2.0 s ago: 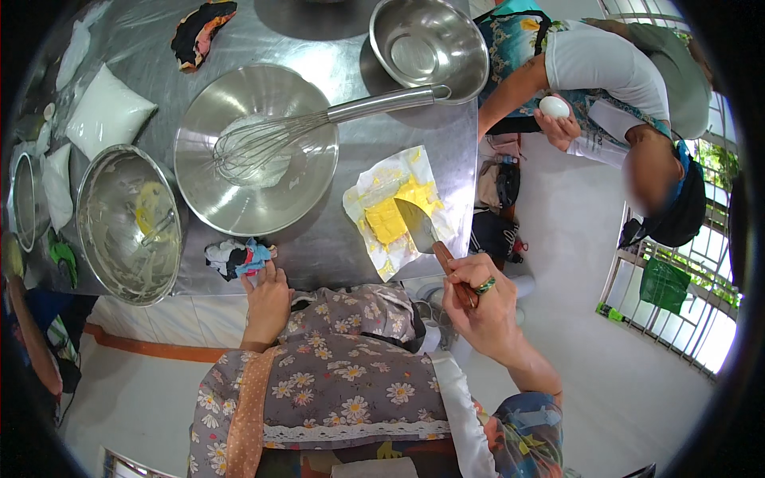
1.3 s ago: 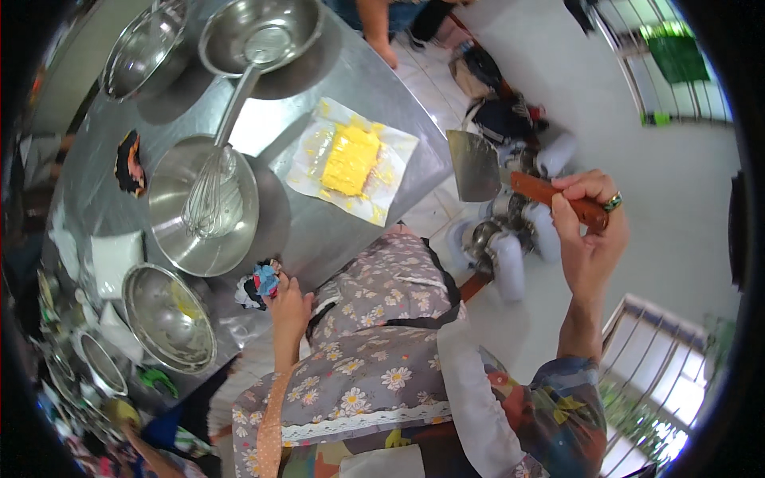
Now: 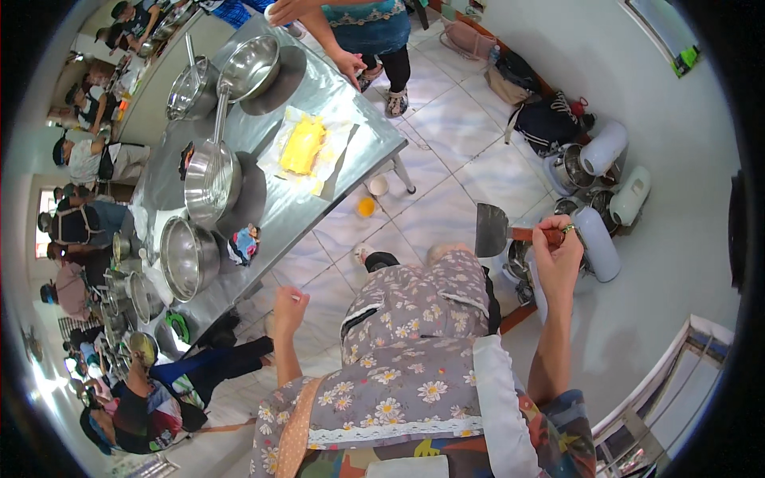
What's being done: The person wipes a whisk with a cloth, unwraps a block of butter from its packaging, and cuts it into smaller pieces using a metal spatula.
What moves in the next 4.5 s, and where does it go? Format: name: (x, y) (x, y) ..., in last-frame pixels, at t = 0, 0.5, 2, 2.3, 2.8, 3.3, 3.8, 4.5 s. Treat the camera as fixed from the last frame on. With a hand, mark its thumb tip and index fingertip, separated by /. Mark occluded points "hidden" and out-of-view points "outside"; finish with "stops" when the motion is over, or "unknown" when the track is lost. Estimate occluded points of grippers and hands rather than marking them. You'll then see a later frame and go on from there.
metal spatula with wooden handle: (507, 233) (494, 238) (498, 243) (497, 241) (499, 246) (497, 237) (503, 237) (404, 200)
left hand: (308, 297)/(299, 295) (323, 305)/(312, 297) (336, 304)/(325, 296) (338, 301)/(327, 293) (338, 299)/(327, 290) (339, 296)/(328, 287) (340, 289)/(330, 280) (314, 288)/(310, 279)
right hand: (540, 231)/(544, 230) (529, 236)/(533, 234) (532, 235)/(538, 237) (533, 237)/(537, 236) (533, 240)/(537, 240) (531, 235)/(535, 233) (542, 228)/(545, 223) (455, 159)/(457, 152)

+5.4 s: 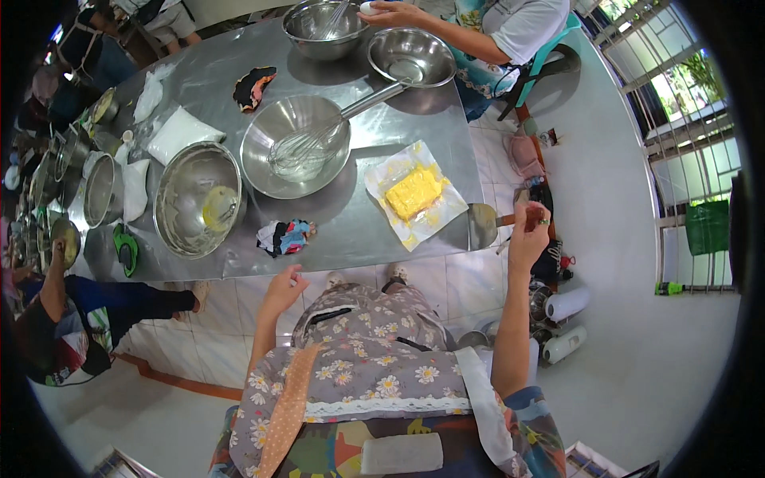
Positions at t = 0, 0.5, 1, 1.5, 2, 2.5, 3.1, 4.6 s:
metal spatula with wooden handle: (496, 222) (504, 217) (445, 197) (438, 197) (443, 196) (435, 190) (434, 191) (429, 195)
left hand: (307, 284)/(299, 269) (315, 295)/(291, 275) (323, 299)/(295, 276) (327, 303)/(295, 280) unknown
right hand: (521, 207)/(529, 205) (510, 217)/(514, 212) (449, 197)/(452, 189) (444, 202)/(445, 194) (452, 206)/(454, 196) (443, 196)/(444, 187) (442, 198)/(443, 188) (437, 203)/(438, 193)

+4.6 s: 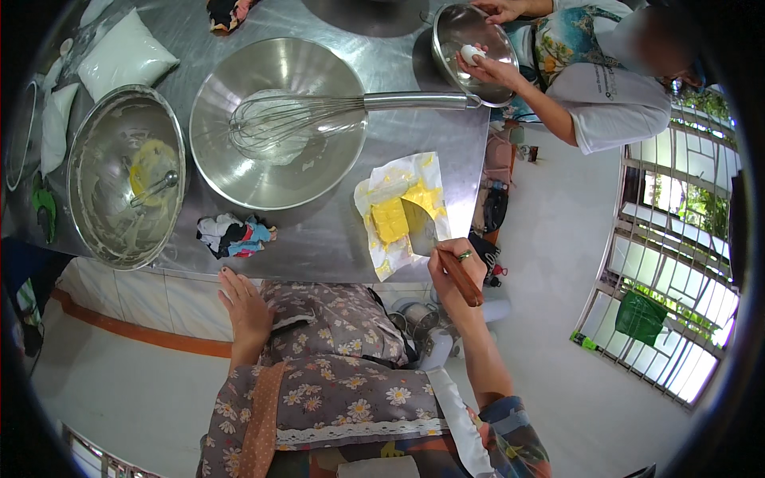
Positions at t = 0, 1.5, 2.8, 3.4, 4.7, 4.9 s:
metal spatula with wooden handle: (433, 243) (429, 240) (425, 232) (424, 233) (420, 248) (418, 251)
right hand: (438, 253)/(445, 248) (431, 244)/(438, 242) (429, 240)/(437, 236) (427, 238)/(432, 236) (419, 262)/(429, 251) (417, 264)/(426, 253)

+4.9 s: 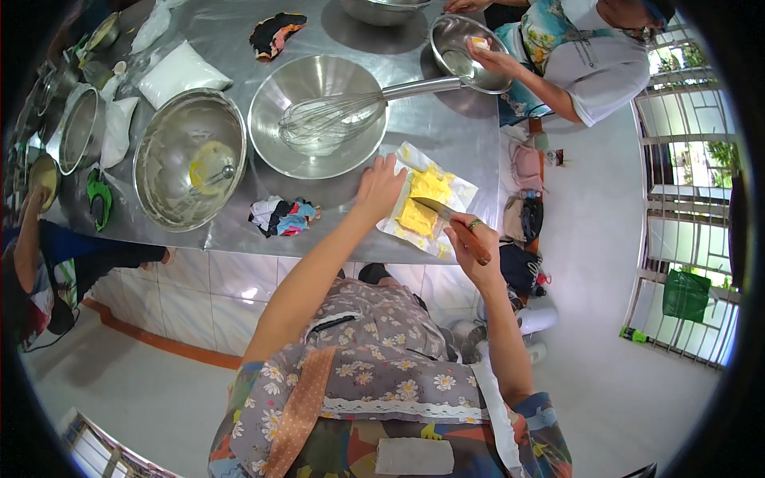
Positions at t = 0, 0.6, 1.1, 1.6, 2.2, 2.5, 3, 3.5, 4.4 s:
metal spatula with wooden handle: (448, 217) (447, 217) (445, 220) (440, 225) (436, 235) (447, 218) (446, 217) (445, 215) (434, 231)
left hand: (396, 183)/(401, 172) (417, 147)/(419, 145) (413, 148)/(416, 148) (410, 149)/(414, 144) (409, 147)/(413, 143) (408, 146)/(412, 143) (410, 150)/(413, 147) (419, 156)/(425, 151) (411, 240)/(412, 250)
right hand: (450, 231)/(456, 219) (446, 235)/(453, 221) (445, 240)/(449, 227) (440, 245)/(444, 233) (434, 253)/(440, 238) (443, 233)/(449, 222) (444, 230)/(450, 220) (444, 227)/(448, 221) (434, 251)/(435, 238)

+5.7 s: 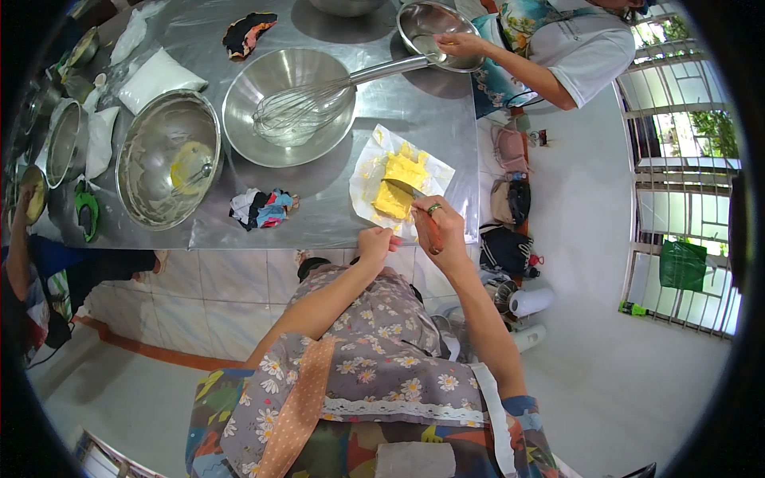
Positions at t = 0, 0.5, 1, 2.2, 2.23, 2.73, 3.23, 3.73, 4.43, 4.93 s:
metal spatula with wooden handle: (417, 200) (408, 211) (410, 206) (413, 200) (413, 200) (412, 205) (412, 206) (410, 206) (423, 175) (428, 177)
right hand: (418, 212)/(419, 206) (405, 237)/(408, 219) (409, 228)/(410, 215) (416, 221)/(417, 209) (416, 221)/(417, 209) (412, 223)/(411, 211) (410, 221)/(412, 212) (408, 224)/(410, 216) (429, 172)/(433, 172) (431, 178)/(439, 181)

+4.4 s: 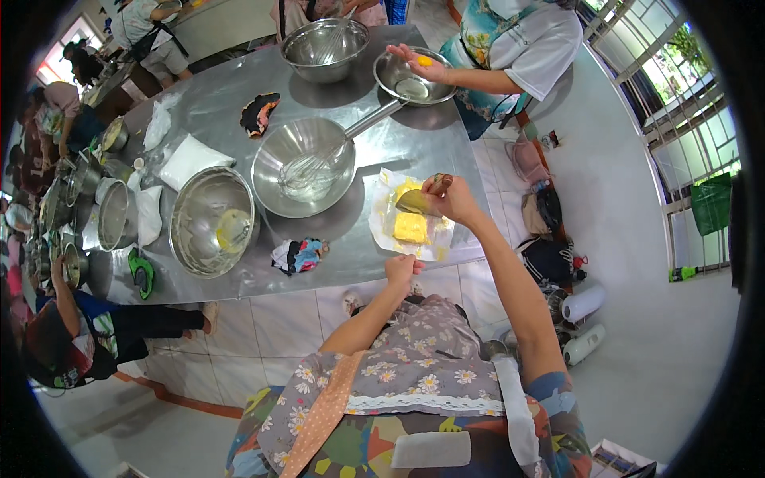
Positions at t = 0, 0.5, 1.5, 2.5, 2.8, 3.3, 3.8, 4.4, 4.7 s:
metal spatula with wooden handle: (424, 200) (429, 200) (452, 183) (492, 208) (487, 202) (477, 200) (486, 185) (461, 158) (456, 149)
yellow butter block on its paper wrapper: (411, 215) (411, 215) (413, 215) (407, 216) (402, 219) (394, 218) (397, 215) stops
left hand: (414, 257)/(418, 260) (413, 257)/(417, 262) (413, 258)/(417, 262) (399, 258)/(402, 265) (380, 257)/(381, 265) (356, 241)/(352, 243) (355, 240)/(349, 234) (367, 295)/(359, 283) (353, 268)/(348, 254)
right hand: (429, 195)/(432, 194) (432, 200)/(439, 201) (456, 179)/(458, 178) (521, 193)/(521, 198) (515, 186)/(512, 194) (511, 179)/(506, 188) (522, 168)/(513, 178) (477, 127)/(476, 138) (465, 124)/(466, 134)

